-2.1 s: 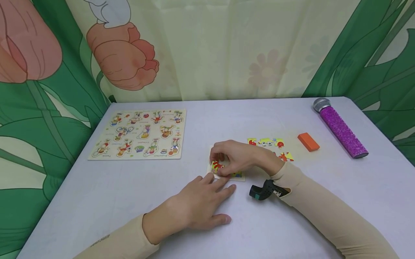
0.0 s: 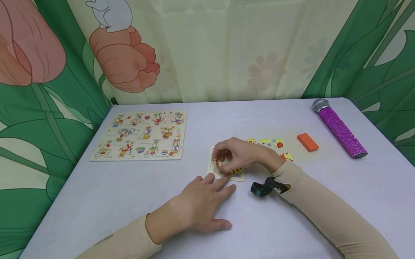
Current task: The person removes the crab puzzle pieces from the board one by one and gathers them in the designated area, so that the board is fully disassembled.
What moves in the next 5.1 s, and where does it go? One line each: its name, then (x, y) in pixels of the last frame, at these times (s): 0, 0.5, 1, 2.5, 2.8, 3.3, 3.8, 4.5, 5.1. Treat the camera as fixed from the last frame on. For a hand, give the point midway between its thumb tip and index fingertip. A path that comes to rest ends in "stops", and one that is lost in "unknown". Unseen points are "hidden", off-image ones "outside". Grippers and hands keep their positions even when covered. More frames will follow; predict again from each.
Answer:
right hand: (220, 166) (220, 166) (221, 165) (218, 161) stops

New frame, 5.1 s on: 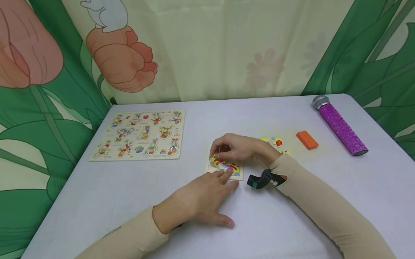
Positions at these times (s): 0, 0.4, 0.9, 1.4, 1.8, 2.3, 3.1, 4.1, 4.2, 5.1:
yellow puzzle piece with red crab legs: (216, 161) (216, 158) (217, 147) (231, 145) (247, 146) (260, 152) (275, 158) (260, 166) (260, 166) (261, 172)
left hand: (239, 204) (239, 204) (238, 204) (236, 203) (232, 196) (226, 190) (230, 189) (218, 188) (219, 188) (218, 193)
right hand: (216, 159) (218, 164) (219, 154) (230, 149) (243, 148) (259, 155) (274, 162) (259, 170) (258, 170) (250, 164)

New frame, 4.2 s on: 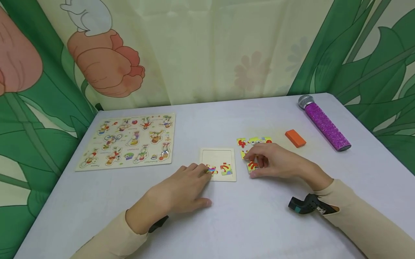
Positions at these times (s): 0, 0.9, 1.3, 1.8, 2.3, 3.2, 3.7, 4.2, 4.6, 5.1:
puzzle piece with rainbow stripes: (212, 170) (213, 169) (213, 169) (213, 169) (213, 169) (213, 169) (213, 166) (214, 161) (215, 154) (226, 150)
left hand: (213, 191) (213, 196) (209, 198) (207, 200) (207, 201) (207, 201) (207, 200) (212, 196) (221, 194) (223, 192)
right hand: (251, 170) (243, 165) (230, 165) (219, 167) (212, 172) (212, 174) (212, 169) (214, 163) (216, 157) (226, 153)

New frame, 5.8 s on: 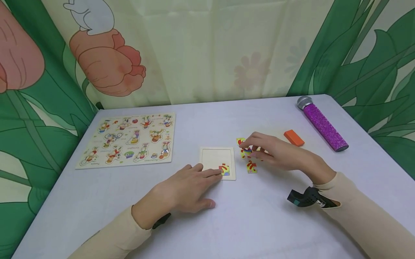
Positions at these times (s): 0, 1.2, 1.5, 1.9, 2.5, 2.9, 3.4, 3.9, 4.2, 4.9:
puzzle piece with rainbow stripes: (248, 150) (265, 162) (265, 165) (266, 167) (265, 167) hidden hidden hidden hidden hidden
left hand: (220, 192) (214, 191) (214, 192) (214, 193) (213, 193) (212, 193) (211, 184) (206, 175) stops
right hand: (249, 154) (268, 164) (267, 167) (267, 169) (266, 167) (256, 166) (236, 169) (228, 170) (226, 172) (224, 171)

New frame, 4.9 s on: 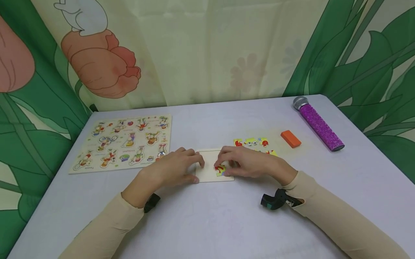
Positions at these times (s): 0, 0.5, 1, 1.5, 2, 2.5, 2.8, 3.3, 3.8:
yellow and blue puzzle piece with crab legs: (220, 170) (221, 168) (222, 168) (224, 162) (235, 158) (254, 159) (263, 161) (274, 163) (280, 167)
right hand: (222, 173) (222, 172) (222, 172) (226, 166) (237, 161) (257, 162) (266, 161) (278, 164) (283, 168)

